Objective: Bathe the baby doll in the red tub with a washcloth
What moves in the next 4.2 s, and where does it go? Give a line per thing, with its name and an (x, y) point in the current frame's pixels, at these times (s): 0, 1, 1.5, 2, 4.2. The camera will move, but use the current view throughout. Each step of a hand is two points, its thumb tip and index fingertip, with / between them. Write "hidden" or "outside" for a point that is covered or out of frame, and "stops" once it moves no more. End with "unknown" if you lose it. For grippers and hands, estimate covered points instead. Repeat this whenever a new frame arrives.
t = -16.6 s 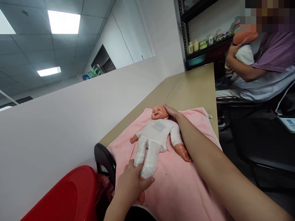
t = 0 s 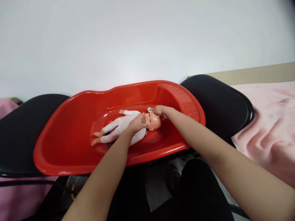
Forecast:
white washcloth: (152, 110) (152, 111) (151, 117) (156, 128) hidden
right hand: (147, 108)/(153, 116) (149, 109)/(156, 115) (146, 112)/(151, 114) (157, 130)/(158, 128) unknown

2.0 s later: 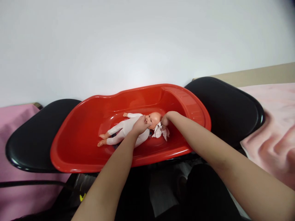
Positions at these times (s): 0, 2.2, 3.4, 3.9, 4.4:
white washcloth: (160, 131) hidden (163, 118) (150, 122) hidden

